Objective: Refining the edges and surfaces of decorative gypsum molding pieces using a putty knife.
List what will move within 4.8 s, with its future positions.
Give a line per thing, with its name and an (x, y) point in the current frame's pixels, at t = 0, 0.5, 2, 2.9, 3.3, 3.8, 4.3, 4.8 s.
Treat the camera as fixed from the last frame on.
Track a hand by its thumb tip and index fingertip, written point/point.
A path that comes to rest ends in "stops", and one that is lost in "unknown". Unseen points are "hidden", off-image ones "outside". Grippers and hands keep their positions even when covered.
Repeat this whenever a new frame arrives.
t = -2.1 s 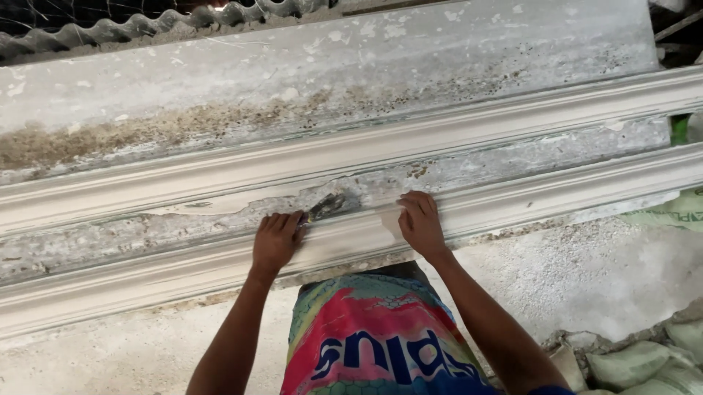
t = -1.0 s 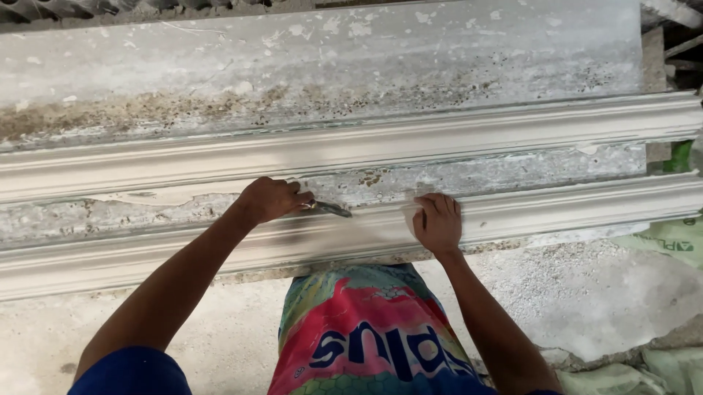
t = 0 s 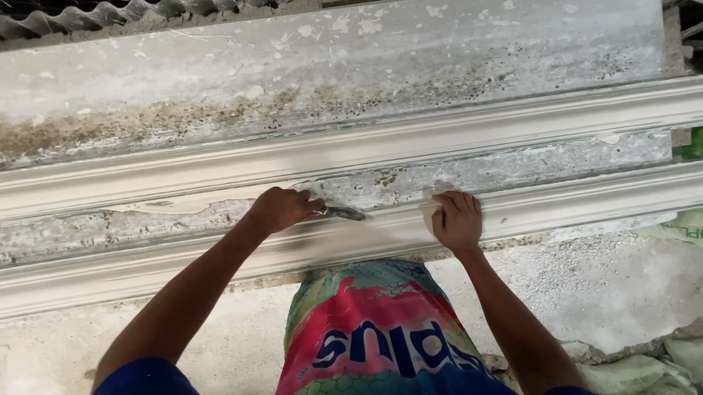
putty knife: (339, 212) (365, 208) (400, 200) (388, 202) (419, 201) (420, 199) (395, 204) (398, 204)
small translucent plastic sheet: (433, 202) (433, 202) (435, 198) (433, 197) (436, 199) (436, 196) (456, 202) (459, 203)
left hand: (314, 214)/(320, 203) (338, 211)/(345, 200) (374, 204)/(381, 191) (361, 204)/(366, 194) (392, 201)/(400, 192) (392, 200)/(399, 192) (364, 202)/(375, 195) (365, 202)/(378, 194)
right hand: (440, 208)/(434, 199) (441, 207)/(435, 198) (442, 207)/(433, 196) (442, 205)/(440, 188) (442, 209)/(443, 188) (443, 207)/(441, 187) (464, 209)/(459, 194) (467, 210)/(460, 196)

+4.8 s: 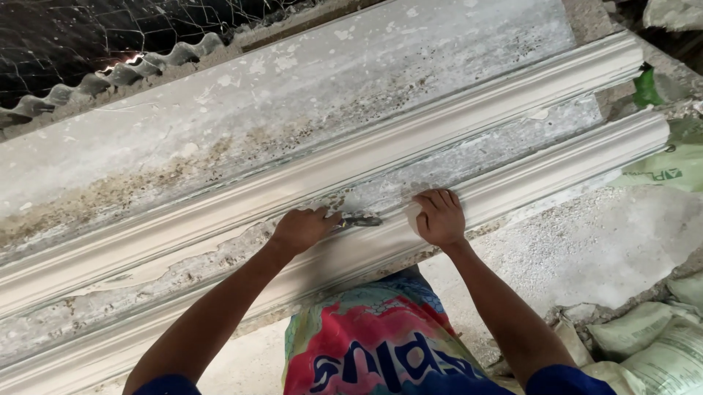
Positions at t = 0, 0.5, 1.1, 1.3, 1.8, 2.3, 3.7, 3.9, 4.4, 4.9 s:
putty knife: (357, 221) (381, 212) (374, 221) (366, 224) (370, 227) (427, 202) (448, 190) (463, 185) (427, 193) (427, 199)
small translucent plastic sheet: (414, 206) (413, 204) hidden hidden hidden hidden (479, 181) stops
left hand: (325, 226)/(336, 215) (352, 222)/(362, 208) (344, 227)/(351, 216) (338, 232)/(345, 220) (340, 235)/(347, 222) (397, 210)/(403, 199) (424, 194)/(427, 188) (434, 188)/(441, 180) (412, 205)/(409, 194) (409, 218)/(409, 204)
right hand: (423, 211)/(413, 198) (423, 213)/(418, 192) (456, 205)/(449, 194) (457, 204)/(449, 192) (458, 203)/(451, 192) (462, 200)/(455, 190) (488, 190)/(482, 176) (491, 187)/(485, 172) (490, 186)/(485, 172) (488, 187)/(481, 179)

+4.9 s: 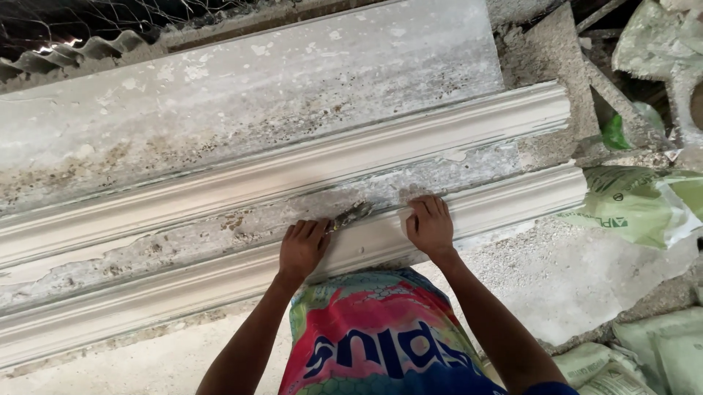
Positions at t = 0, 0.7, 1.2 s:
putty knife: (349, 216) (359, 220) (381, 211)
small translucent plastic sheet: (409, 205) (446, 180) (449, 197)
left hand: (329, 232)/(329, 218) (336, 231)/(337, 221) (353, 217)/(356, 208)
right hand: (415, 213)/(409, 204) (455, 187)/(453, 187) (456, 200)/(449, 193)

